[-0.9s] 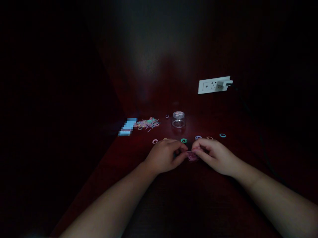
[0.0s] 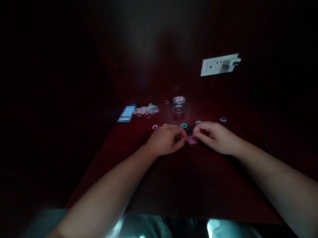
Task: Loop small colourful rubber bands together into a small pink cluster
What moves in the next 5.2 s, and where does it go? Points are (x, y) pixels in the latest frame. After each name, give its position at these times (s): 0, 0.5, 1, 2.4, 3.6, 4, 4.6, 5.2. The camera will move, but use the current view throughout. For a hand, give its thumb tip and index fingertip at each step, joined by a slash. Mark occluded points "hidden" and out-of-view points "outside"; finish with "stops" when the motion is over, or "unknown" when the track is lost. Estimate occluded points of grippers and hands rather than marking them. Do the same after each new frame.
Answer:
small purple rubber band: hidden hidden hidden hidden hidden (177, 123) (192, 134) (191, 134)
left hand: (185, 139)/(186, 140) (185, 140)/(186, 138) (190, 145)/(190, 133) (189, 144)/(189, 133) (146, 122)/(150, 118) (172, 125)/(174, 125) (187, 135)/(187, 133) (187, 136)/(188, 134)
right hand: (193, 135)/(196, 139) (194, 136)/(196, 139) (194, 136)/(196, 140) (194, 135)/(195, 138) (200, 124)/(196, 126) (229, 106)/(220, 108) (192, 140)/(194, 135) (195, 137)/(197, 138)

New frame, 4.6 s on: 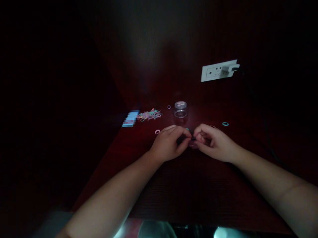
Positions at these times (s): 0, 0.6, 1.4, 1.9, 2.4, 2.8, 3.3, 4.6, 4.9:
right hand: (194, 144)/(195, 140) (197, 142)/(199, 142) (197, 136)/(198, 139) (195, 141)/(197, 142) (195, 139)/(197, 142) (194, 138)/(196, 141) (194, 141)/(196, 143) (194, 140)/(196, 143) (199, 135)/(202, 138)

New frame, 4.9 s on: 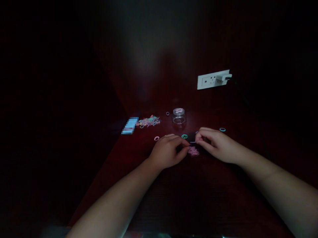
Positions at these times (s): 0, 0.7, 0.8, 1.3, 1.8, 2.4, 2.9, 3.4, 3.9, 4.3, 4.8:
small purple rubber band: (193, 142) (219, 144) (220, 145) hidden hidden hidden hidden hidden hidden hidden hidden
left hand: (187, 148)/(187, 148) (186, 150)/(187, 150) (186, 150)/(187, 150) (173, 137)/(168, 141) (148, 131)/(150, 129) (155, 125)/(156, 126) (154, 124)/(154, 126) (150, 127)/(152, 125) stops
right hand: (197, 141)/(200, 144) (220, 146)/(221, 146) (221, 147)/(222, 147) (220, 134)/(227, 132) (212, 131)/(227, 133) (211, 128)/(227, 133) (210, 128)/(225, 133) (209, 127)/(223, 133) (208, 128)/(222, 133) stops

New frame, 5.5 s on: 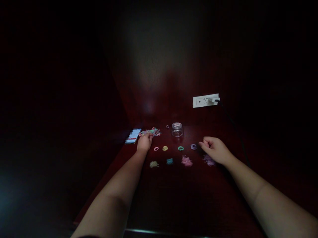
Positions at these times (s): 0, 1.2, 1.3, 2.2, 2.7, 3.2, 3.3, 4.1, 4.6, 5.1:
left hand: (152, 137)/(153, 136) (151, 136)/(151, 137) (151, 136)/(151, 137) (159, 140)/(160, 142) (180, 153)/(181, 153) (182, 158)/(182, 156) (181, 157)/(181, 155) (182, 158)/(182, 157) stops
right hand: (199, 143)/(209, 149) (197, 143)/(208, 149) (197, 143)/(208, 149) (190, 150)/(190, 149) (184, 156)/(182, 157) (184, 157)/(186, 159) (184, 157)/(186, 158) (185, 158)/(186, 159) (186, 156)/(186, 160) (186, 157)/(188, 161)

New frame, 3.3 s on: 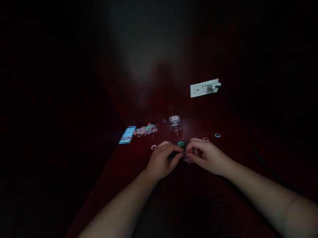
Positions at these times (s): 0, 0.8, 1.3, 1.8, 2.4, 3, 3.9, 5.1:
right hand: (187, 154)/(188, 156) (188, 156)/(189, 156) (189, 154)/(189, 157) (188, 154)/(192, 159) (189, 154)/(190, 157) (188, 164)/(187, 155) (190, 153)/(190, 156) (189, 155)/(192, 159)

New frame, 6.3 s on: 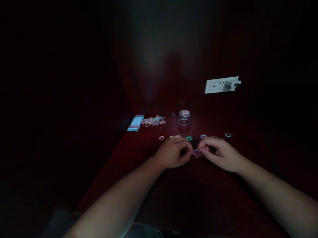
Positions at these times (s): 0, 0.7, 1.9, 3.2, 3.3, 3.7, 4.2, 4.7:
small teal rubber band: (196, 151) (196, 151) (197, 152) (177, 149) stops
left hand: (191, 152)/(191, 153) (191, 153)/(192, 154) (191, 154)/(192, 154) (175, 148)/(175, 148) (175, 148)/(175, 148) (175, 149)/(174, 150) (176, 146)/(175, 147) (175, 150)/(175, 151)

